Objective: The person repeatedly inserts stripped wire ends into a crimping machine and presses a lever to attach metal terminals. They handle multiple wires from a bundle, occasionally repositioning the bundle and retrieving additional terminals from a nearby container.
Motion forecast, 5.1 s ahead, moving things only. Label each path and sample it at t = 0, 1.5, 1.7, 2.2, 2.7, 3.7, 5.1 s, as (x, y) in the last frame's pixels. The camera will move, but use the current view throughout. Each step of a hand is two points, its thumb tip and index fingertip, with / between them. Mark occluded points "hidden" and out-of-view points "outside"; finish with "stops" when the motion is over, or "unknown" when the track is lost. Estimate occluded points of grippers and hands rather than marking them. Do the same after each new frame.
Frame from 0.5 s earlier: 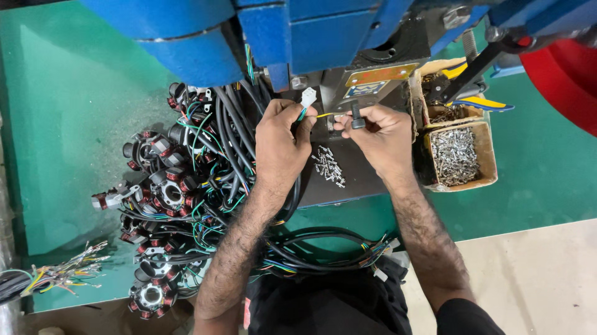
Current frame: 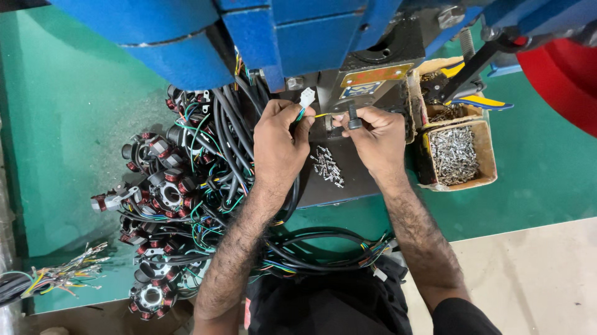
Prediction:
black wire harness with white connector: (300, 112) hidden (195, 96) stops
black wire harness with white connector: (322, 266) (322, 266) (322, 266) (348, 265) (353, 239) (327, 193) (275, 139)
small silver metal terminal: hidden (359, 138) (359, 138) (381, 139) (385, 137) (374, 144) (340, 125)
left hand: (310, 118)/(308, 109) (204, 69)/(159, 40) (209, 120)/(180, 105) (342, 279)/(346, 259) (345, 261)/(342, 251) (338, 206)/(338, 205) (288, 153)/(294, 137)
right hand: (343, 117)/(337, 112) (383, 154)/(386, 143) (366, 145)/(367, 138) (384, 145)/(392, 140) (390, 145)/(390, 135) (382, 149)/(377, 139) (348, 130)/(344, 121)

